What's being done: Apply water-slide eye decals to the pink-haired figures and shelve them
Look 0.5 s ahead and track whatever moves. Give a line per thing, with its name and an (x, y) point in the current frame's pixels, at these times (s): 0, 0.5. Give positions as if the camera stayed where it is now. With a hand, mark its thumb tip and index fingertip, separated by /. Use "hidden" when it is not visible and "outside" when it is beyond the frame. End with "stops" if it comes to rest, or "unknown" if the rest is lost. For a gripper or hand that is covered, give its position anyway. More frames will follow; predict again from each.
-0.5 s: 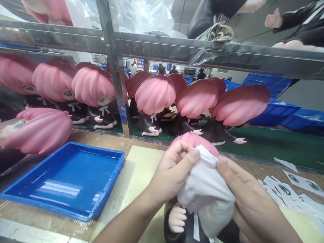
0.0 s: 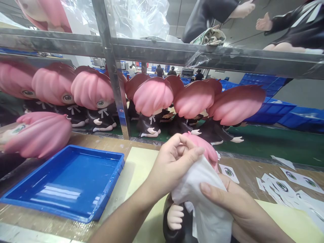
white wiping cloth: (205, 197) (207, 180)
left hand: (205, 144)/(192, 152) (197, 144)/(191, 158)
right hand: (200, 186)/(184, 184) (227, 176)/(211, 166)

